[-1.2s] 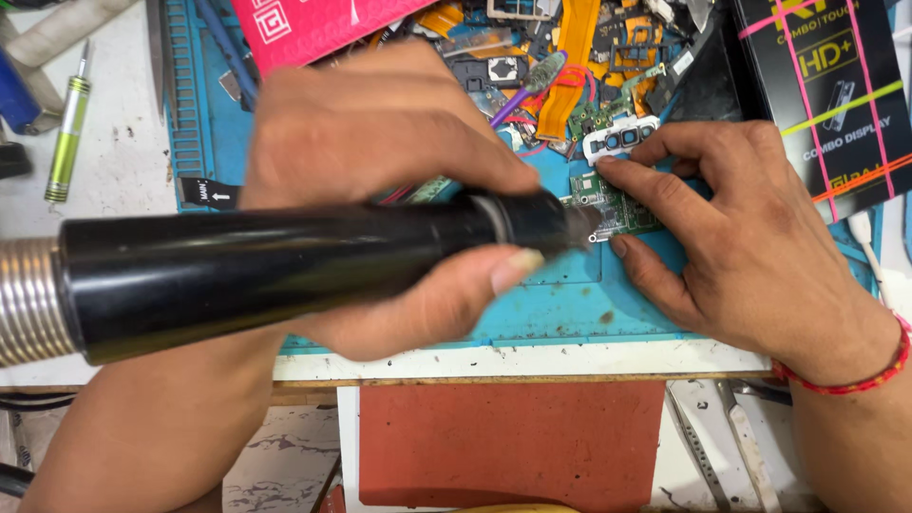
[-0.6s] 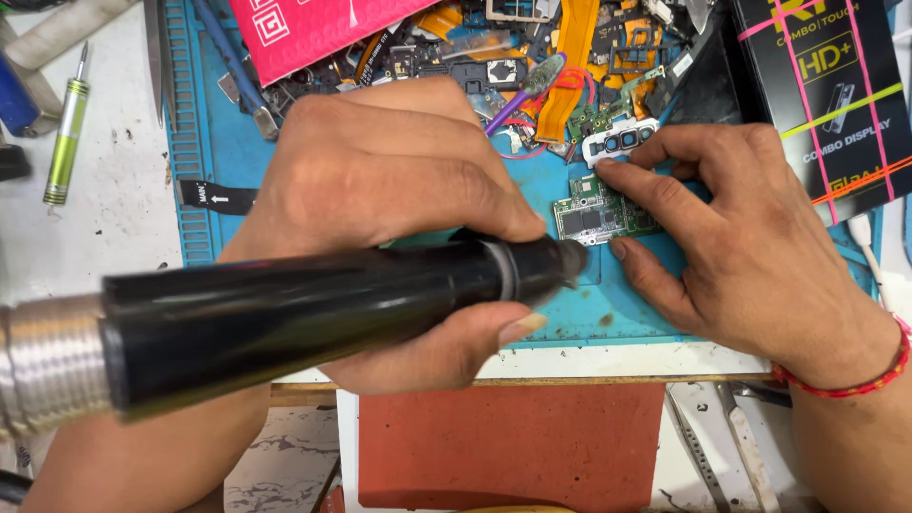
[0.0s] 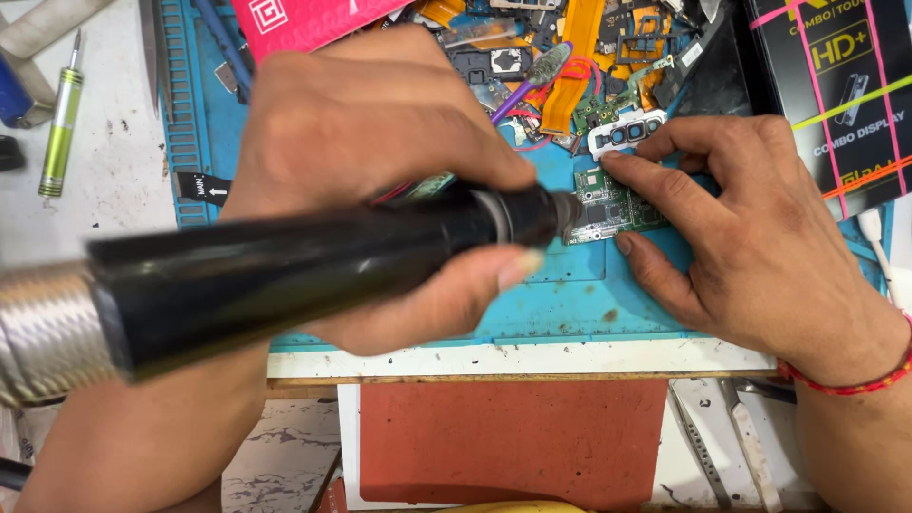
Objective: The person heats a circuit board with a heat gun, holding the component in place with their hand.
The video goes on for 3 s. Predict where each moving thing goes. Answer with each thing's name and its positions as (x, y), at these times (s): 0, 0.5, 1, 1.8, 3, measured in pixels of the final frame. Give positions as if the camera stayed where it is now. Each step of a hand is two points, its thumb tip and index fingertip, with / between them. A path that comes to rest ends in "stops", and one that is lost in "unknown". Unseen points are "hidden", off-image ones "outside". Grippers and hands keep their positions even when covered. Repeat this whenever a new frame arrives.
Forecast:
black hot air gun: (314, 278) (319, 308) (308, 271) (314, 291) (384, 367)
left hand: (524, 285)/(521, 199) (528, 303)/(526, 209) (526, 287)/(512, 205) (518, 300)/(514, 215) (492, 351)/(482, 281)

